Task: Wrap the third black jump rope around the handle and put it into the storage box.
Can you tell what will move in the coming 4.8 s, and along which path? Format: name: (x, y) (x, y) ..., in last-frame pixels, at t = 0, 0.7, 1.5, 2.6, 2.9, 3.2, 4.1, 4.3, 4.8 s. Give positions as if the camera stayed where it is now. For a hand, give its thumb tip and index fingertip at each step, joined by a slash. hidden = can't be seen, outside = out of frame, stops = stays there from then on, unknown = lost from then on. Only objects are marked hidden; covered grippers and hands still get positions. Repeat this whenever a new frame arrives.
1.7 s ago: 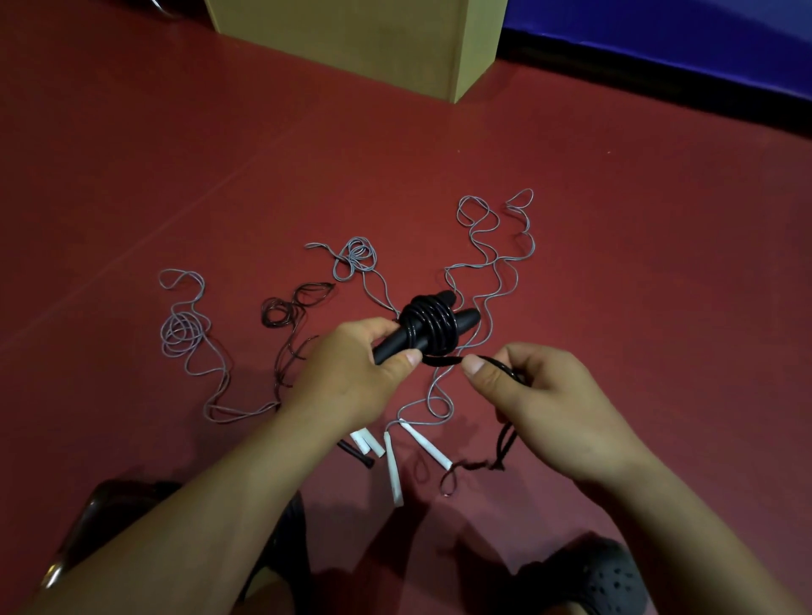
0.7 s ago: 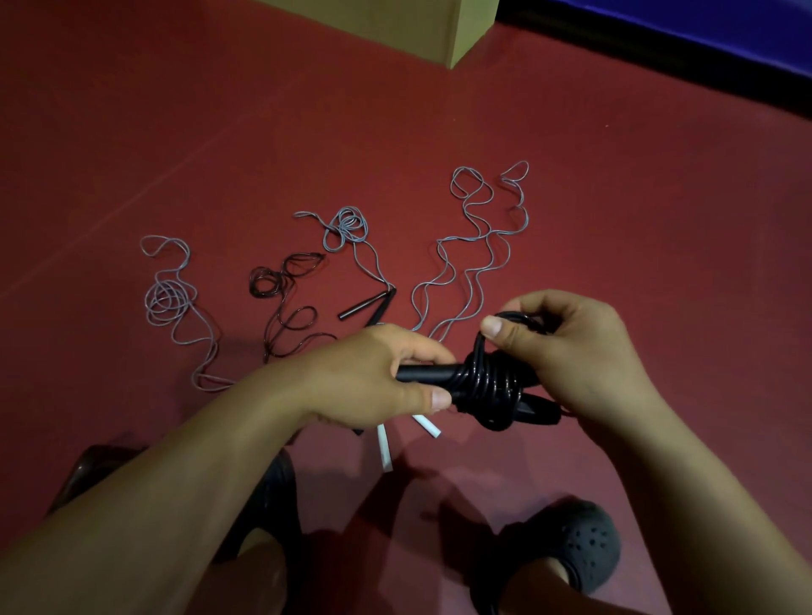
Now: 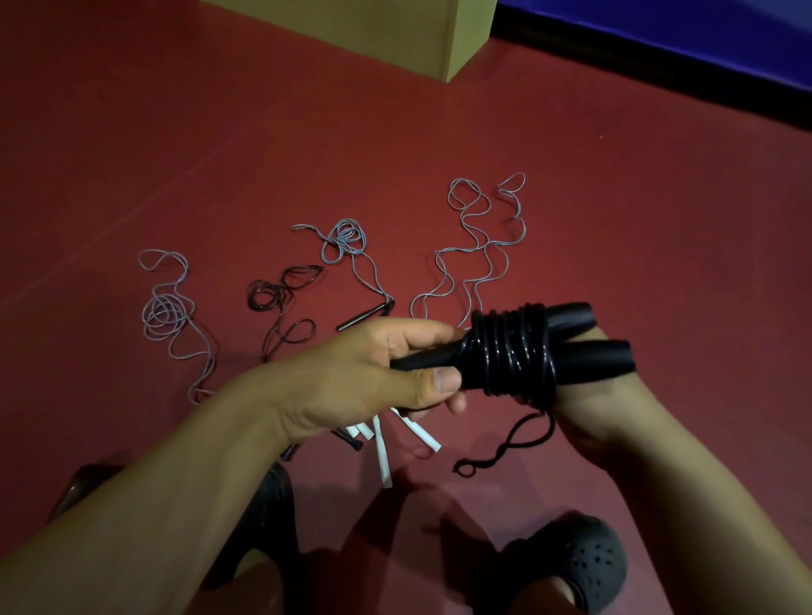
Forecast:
black jump rope: (511, 354) (435, 274) (405, 292) (468, 371) (482, 395) (492, 385) (522, 374) (493, 301) (421, 288)
left hand: (460, 383)/(486, 370) (410, 302)/(422, 310) (393, 305)/(384, 306) (442, 386)/(429, 365) (444, 401)/(441, 390) (453, 390)/(451, 381) (462, 381)/(467, 374) (446, 324)/(454, 321) (395, 298)/(399, 303)
right hand: (496, 349)/(492, 358) (456, 349)/(455, 368) (475, 321)/(457, 336) (474, 321)/(466, 347) (482, 328)/(484, 350) (512, 317)/(505, 332) (492, 344)/(496, 344) (479, 337)/(481, 352) (437, 350)/(450, 375)

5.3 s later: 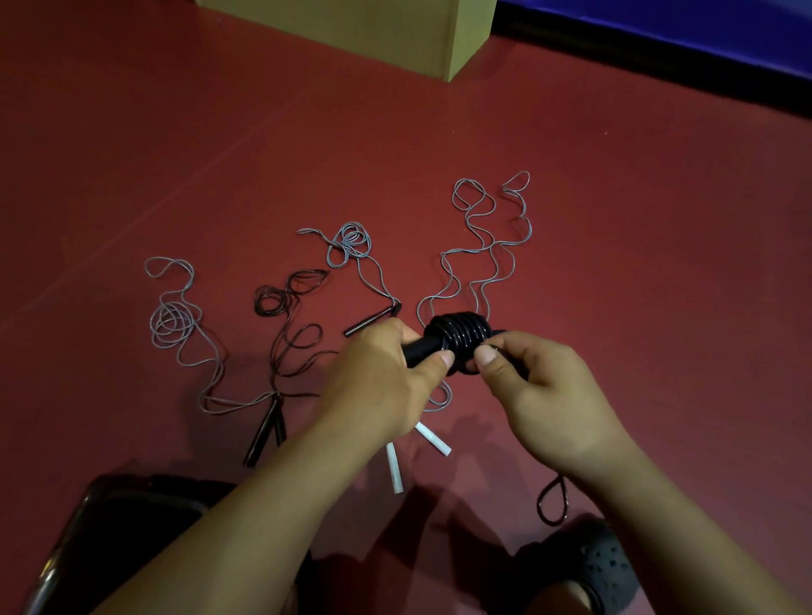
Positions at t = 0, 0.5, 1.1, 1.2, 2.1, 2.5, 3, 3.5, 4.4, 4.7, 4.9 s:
black jump rope: (458, 339) (480, 391) (463, 381) (463, 376) (522, 418) (564, 439) (553, 387) (561, 351) (469, 328) (447, 353) (464, 378)
left hand: (446, 348)/(425, 354) (455, 378)/(445, 385) (443, 378)/(438, 376) (444, 373)/(439, 373) (477, 410)/(486, 409) (510, 407)/(498, 424) (485, 362)/(487, 378) (491, 356)/(515, 365) (437, 335)/(423, 348) (430, 348)/(402, 358) (441, 362)/(419, 374)
right hand: (479, 348)/(463, 367) (475, 354)/(512, 379) (470, 357)/(479, 381) (473, 354)/(479, 376) (494, 356)/(506, 356) (539, 361)/(535, 355) unknown

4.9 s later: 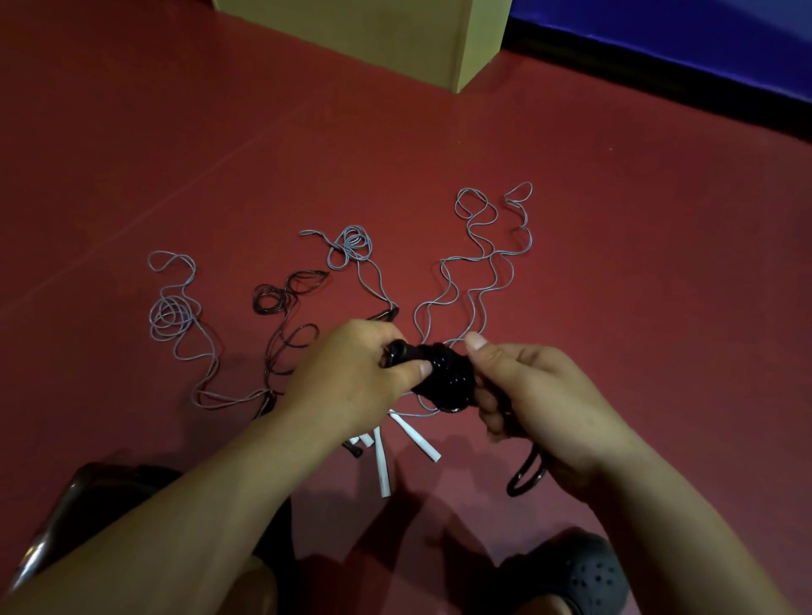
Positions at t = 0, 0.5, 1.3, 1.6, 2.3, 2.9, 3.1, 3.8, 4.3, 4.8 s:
black jump rope: (445, 378) (477, 415) (494, 378) (444, 338) (425, 367) (430, 333) (433, 374) (433, 361) (439, 351) (453, 350)
left hand: (424, 361)/(402, 373) (445, 372)/(430, 390) (480, 340)/(468, 370) (467, 325)/(471, 347) (466, 310)/(462, 348) (479, 361)/(454, 340) (474, 345)/(454, 337) (438, 310)/(437, 338) (486, 378)/(467, 347) (474, 375)/(479, 346)
right hand: (464, 333)/(478, 387) (477, 337)/(486, 380) (521, 309)/(500, 344) (474, 332)/(453, 357) (465, 341)/(480, 386) (484, 353)/(475, 353) (488, 351)/(481, 352) (464, 346)/(460, 358) (481, 352)/(448, 338) (484, 347)/(495, 373)

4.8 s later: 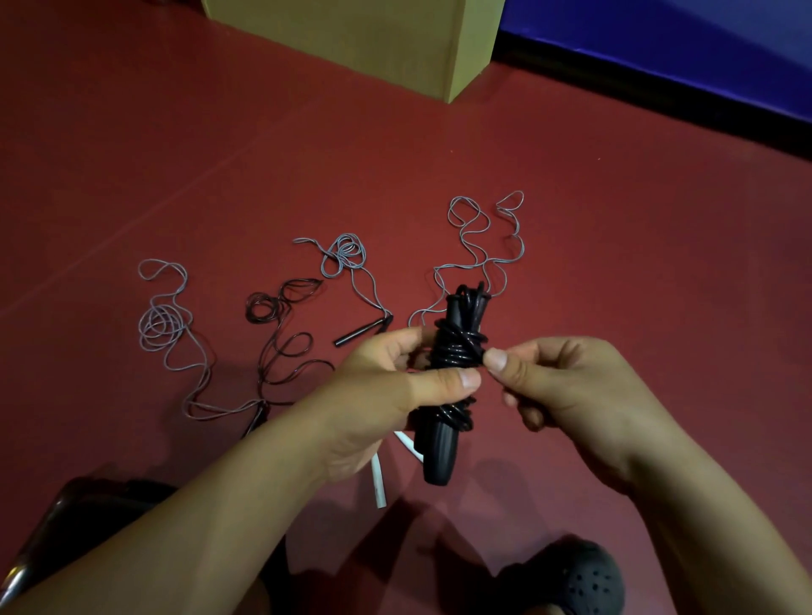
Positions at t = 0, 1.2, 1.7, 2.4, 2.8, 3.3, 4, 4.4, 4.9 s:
black jump rope: (453, 361) (441, 396) (451, 404) (449, 367) (443, 366) (436, 371) (412, 390) (245, 365) (93, 542)
left hand: (474, 386)/(478, 357) (467, 343)/(476, 333) (476, 358)/(477, 362) (493, 367)/(486, 377) (483, 373)/(456, 393) (480, 369)/(434, 398) (436, 333)/(429, 366) (244, 280)/(268, 336) (69, 488)/(117, 504)
right hand: (484, 358)/(495, 384) (494, 338)/(486, 337) (497, 323)/(473, 324) (498, 321)/(496, 346) (499, 317)/(491, 350) (486, 329)/(476, 353) (473, 310)/(468, 315) (310, 327)/(290, 309) (102, 461)/(103, 449)

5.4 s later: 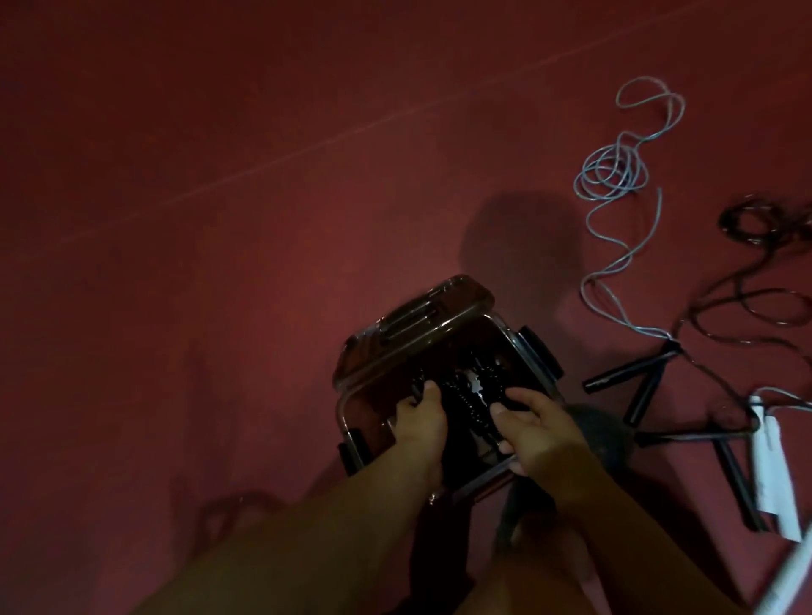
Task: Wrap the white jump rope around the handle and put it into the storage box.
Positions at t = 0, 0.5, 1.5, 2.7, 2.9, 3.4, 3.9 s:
black jump rope: (459, 425) (513, 411) hidden hidden hidden hidden hidden
white-handled jump rope with gray cord: (789, 577) (789, 577) outside outside outside outside hidden
left hand: (431, 377)/(423, 394) (514, 399)/(501, 408) outside outside outside unknown
right hand: (492, 403)/(500, 387) (592, 409)/(584, 410) outside outside outside unknown

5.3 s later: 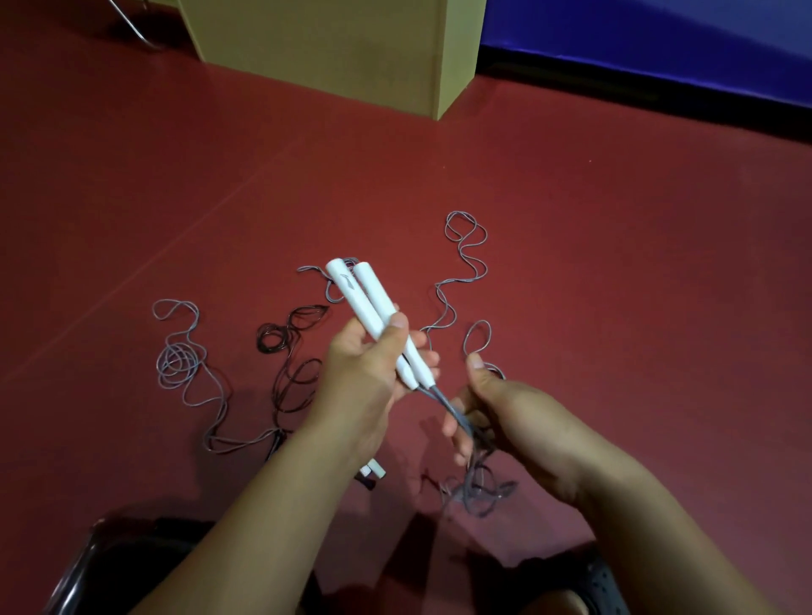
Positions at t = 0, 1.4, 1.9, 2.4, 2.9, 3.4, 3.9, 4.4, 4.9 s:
white-handled jump rope with gray cord: (381, 322) (440, 382) (471, 440) (494, 402) (407, 329) (422, 350) (443, 373) outside hidden
left hand: (400, 313)/(409, 309) (441, 413)/(448, 415) (460, 469)/(460, 487) (478, 444)/(491, 448) (411, 349)/(413, 369) (413, 372)/(421, 376) (430, 396)/(433, 388) outside unknown
right hand: (467, 350)/(439, 433) (482, 388)/(534, 413) (492, 360)/(496, 379) (484, 397)/(486, 417) (459, 392)/(458, 405) (441, 391)/(485, 433) (467, 410)/(481, 439) outside unknown

